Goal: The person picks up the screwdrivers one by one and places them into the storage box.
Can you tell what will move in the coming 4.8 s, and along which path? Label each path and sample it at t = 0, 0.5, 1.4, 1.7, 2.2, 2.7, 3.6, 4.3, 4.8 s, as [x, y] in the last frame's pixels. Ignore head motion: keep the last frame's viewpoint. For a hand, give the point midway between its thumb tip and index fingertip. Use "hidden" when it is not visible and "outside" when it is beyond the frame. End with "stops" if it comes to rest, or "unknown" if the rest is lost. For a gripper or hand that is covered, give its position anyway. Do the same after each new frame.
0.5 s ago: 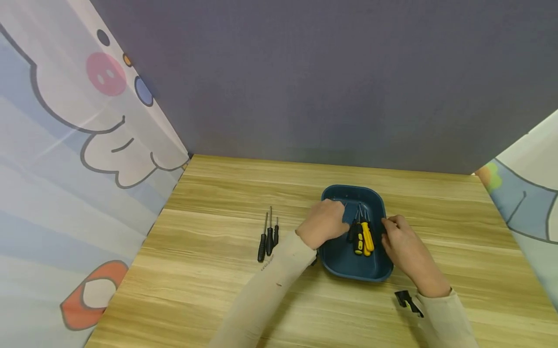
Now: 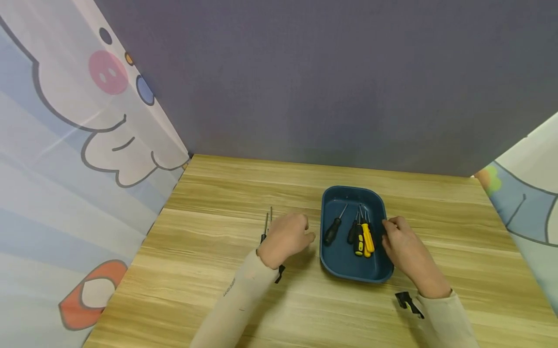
black-handled screwdriver: [264, 235] [264, 237] [263, 240] [263, 240] [262, 240] [266, 237] [331, 219] hidden hidden
left hand: [307, 242] [271, 246] [258, 252] [261, 252] [260, 251] [264, 247] [329, 231] [360, 235] [363, 234]

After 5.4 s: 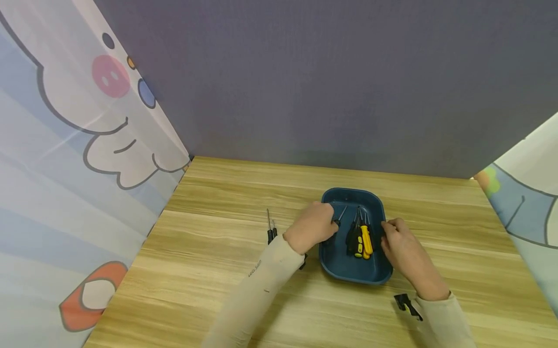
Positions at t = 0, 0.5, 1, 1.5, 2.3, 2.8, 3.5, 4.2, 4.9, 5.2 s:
long black-handled screwdriver: [270, 235] [270, 235] [270, 235] [271, 236] [271, 236] [272, 233] [315, 218] [349, 221] [344, 228] [341, 232]
left hand: [332, 231] [295, 236] [270, 243] [266, 245] [268, 246] [269, 243] [313, 224] [354, 229] [354, 230] [340, 229]

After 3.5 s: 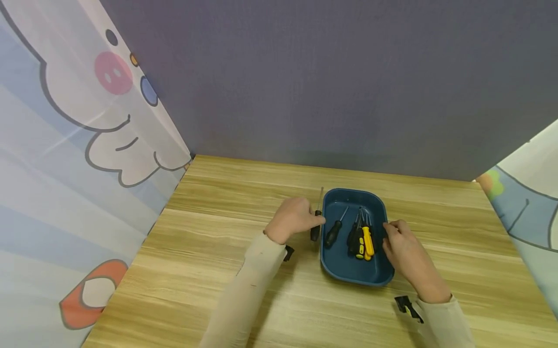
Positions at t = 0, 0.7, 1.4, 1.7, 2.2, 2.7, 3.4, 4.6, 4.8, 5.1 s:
long black-handled screwdriver: [317, 218] [351, 222] [346, 229] [343, 233] stops
small black screwdriver: [278, 235] [278, 235] [278, 235] [278, 235] hidden hidden [278, 241] [294, 225] [308, 220] [334, 211]
left hand: [315, 225] [356, 230] [356, 231] [342, 229] [305, 230] [282, 240] [274, 244] [291, 229] [306, 224] [335, 221]

